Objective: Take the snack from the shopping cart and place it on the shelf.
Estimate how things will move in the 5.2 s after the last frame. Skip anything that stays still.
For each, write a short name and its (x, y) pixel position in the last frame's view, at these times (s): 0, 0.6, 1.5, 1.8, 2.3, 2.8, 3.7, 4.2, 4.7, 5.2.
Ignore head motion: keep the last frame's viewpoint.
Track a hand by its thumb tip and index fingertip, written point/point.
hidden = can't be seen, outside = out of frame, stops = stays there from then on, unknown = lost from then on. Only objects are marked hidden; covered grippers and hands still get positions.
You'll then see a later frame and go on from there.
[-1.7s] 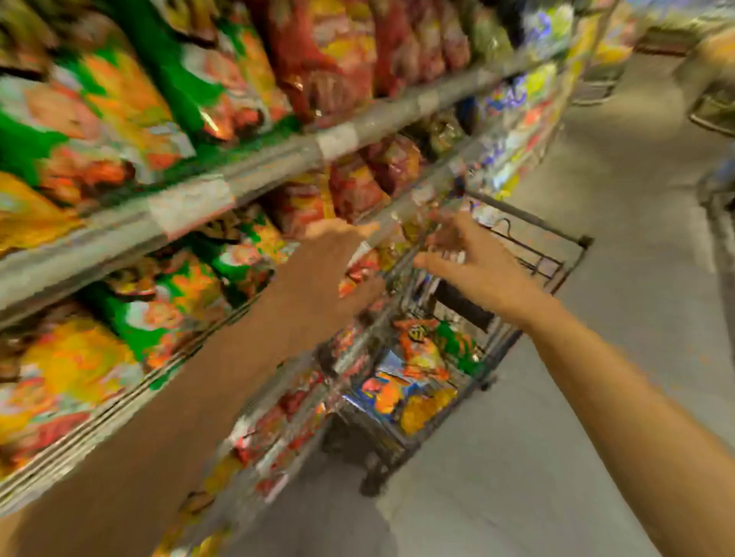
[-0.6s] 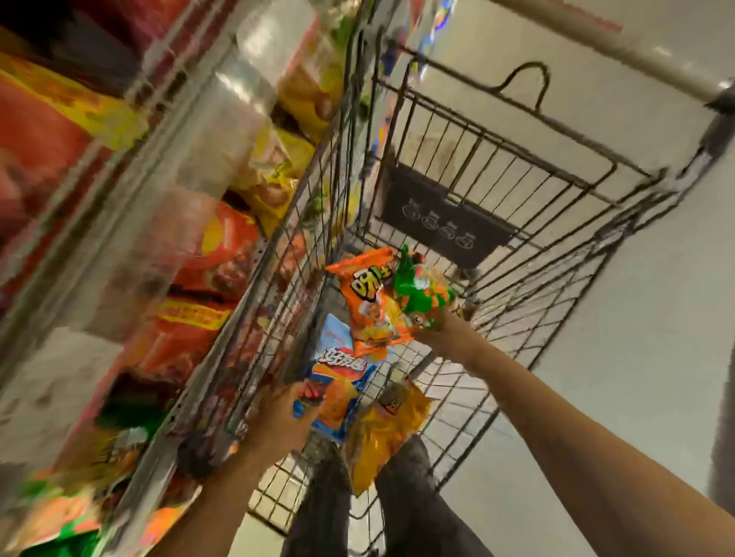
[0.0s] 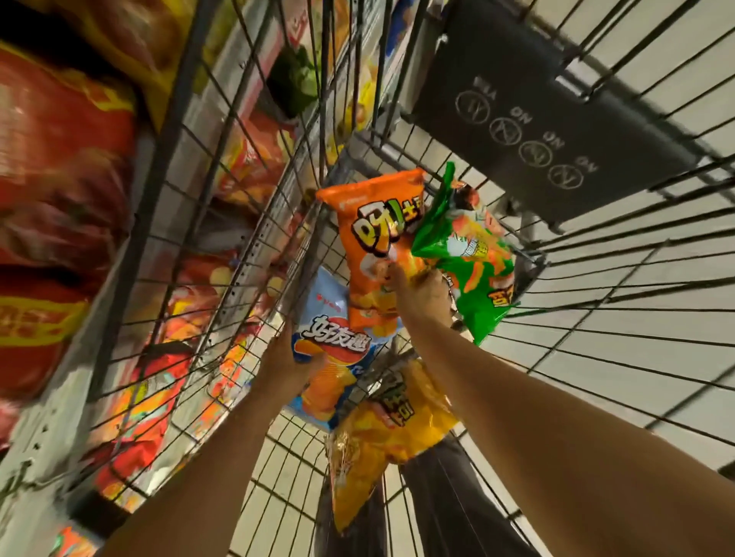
blue chip bag: (331, 350) (317, 370) outside hidden hidden hidden hidden hidden hidden hidden
orange snack bag: (377, 247) (333, 269) outside hidden hidden hidden hidden hidden hidden hidden
left hand: (333, 358)/(305, 325) (320, 372)/(294, 350) outside unknown
right hand: (391, 261)/(427, 271) (347, 278)/(361, 278) unknown

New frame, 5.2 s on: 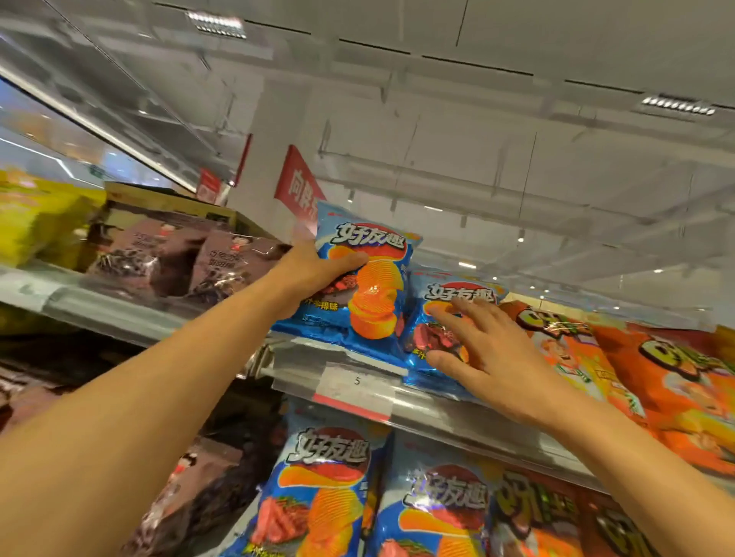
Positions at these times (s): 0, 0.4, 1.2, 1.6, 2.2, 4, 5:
blue chip bag: (356, 284) (353, 296) (357, 308) (382, 322) hidden hidden hidden
left hand: (366, 257)/(354, 264) (357, 269)/(334, 257) (395, 344)/(389, 307) (502, 392)/(482, 327) unknown
right hand: (436, 352)/(429, 306) (426, 366)/(423, 323) (425, 367)/(422, 324) (488, 379)/(489, 319) unknown

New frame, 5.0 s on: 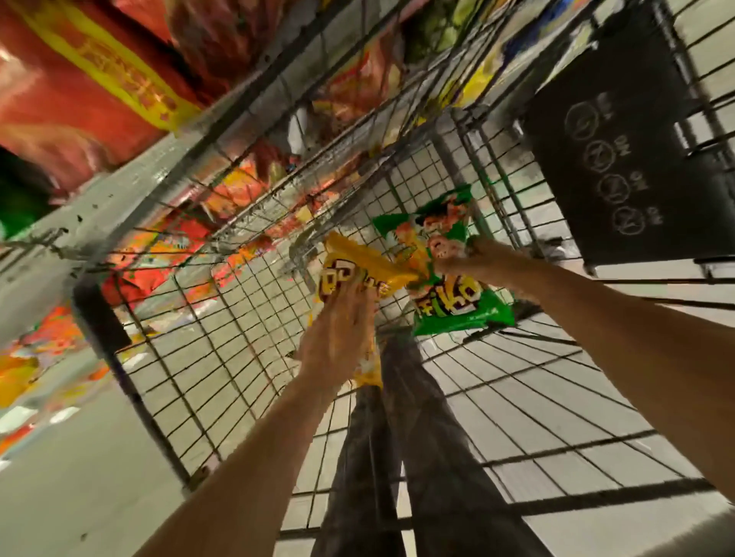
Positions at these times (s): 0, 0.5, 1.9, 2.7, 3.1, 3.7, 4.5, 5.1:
yellow snack bag: (354, 304) (353, 323) hidden hidden hidden hidden hidden hidden
left hand: (364, 297)/(362, 291) (358, 319)/(349, 315) unknown

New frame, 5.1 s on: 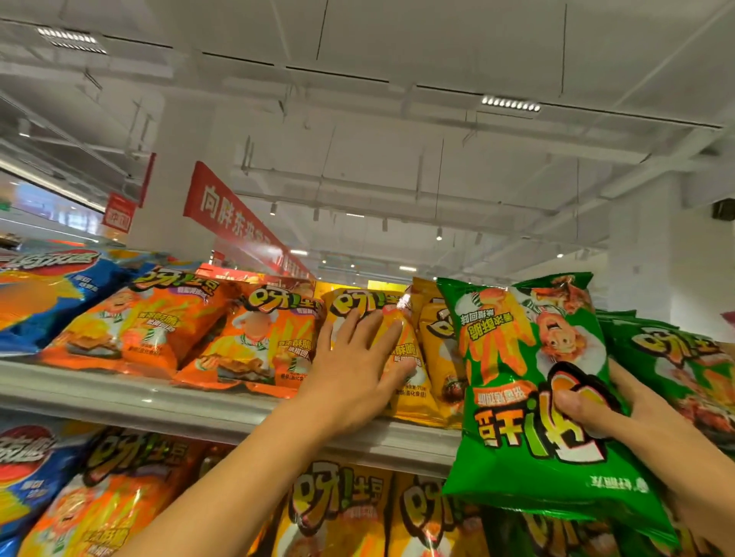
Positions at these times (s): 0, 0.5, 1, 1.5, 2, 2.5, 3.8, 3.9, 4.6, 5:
green snack bag: (542, 396) (596, 404) (615, 421) (624, 432) (534, 321) (578, 373) (567, 370) stops
left hand: (408, 355)/(398, 311) (503, 416)/(502, 372) (525, 377)/(511, 342) (703, 444)/(659, 340) (545, 309)/(526, 307) (600, 369)/(572, 358) outside outside outside/(711, 413) (710, 465)/(630, 383)
right hand: (594, 412)/(567, 344) (666, 426)/(610, 359) (673, 436)/(625, 372) (683, 445)/(621, 365) (664, 399)/(651, 372) (697, 420)/(682, 383) (699, 366)/(678, 336) (682, 367)/(660, 338) (699, 379)/(688, 333) (604, 369)/(582, 328)

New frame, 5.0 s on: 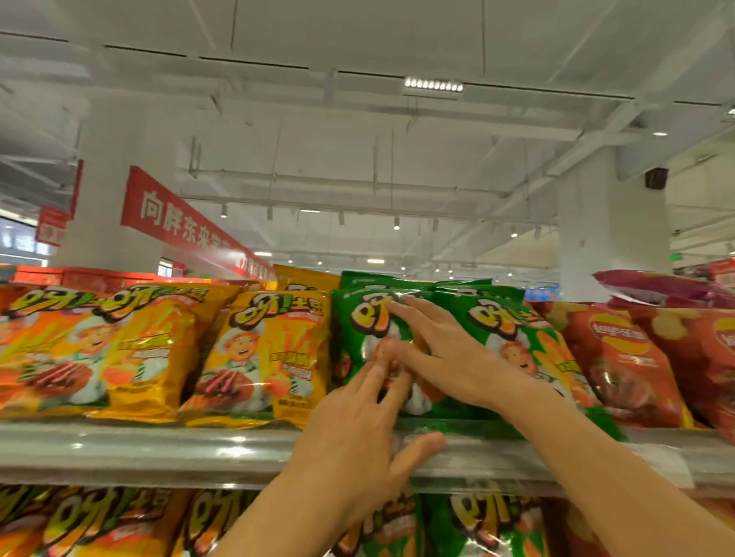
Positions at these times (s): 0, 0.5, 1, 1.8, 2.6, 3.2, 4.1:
left hand: (445, 434)/(410, 353) (317, 429)/(305, 357) (162, 430)/(190, 353) outside/(48, 327) outside outside outside
right hand: (384, 341)/(382, 299) (351, 341)/(357, 295) (228, 345)/(244, 301) (92, 326)/(141, 298) outside outside outside

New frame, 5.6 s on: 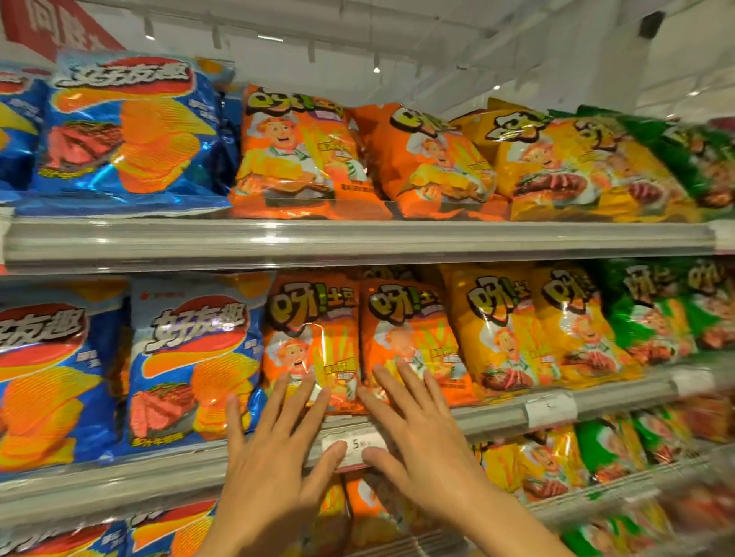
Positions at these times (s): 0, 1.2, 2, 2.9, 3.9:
left hand: (346, 439)/(330, 388) (586, 391)/(543, 353) (644, 407)/(611, 355) (646, 451)/(626, 404) (625, 443)/(598, 399)
right hand: (362, 442)/(357, 378) (592, 409)/(584, 357) (569, 302)/(554, 273) (697, 400)/(682, 378) (649, 487)/(643, 456)

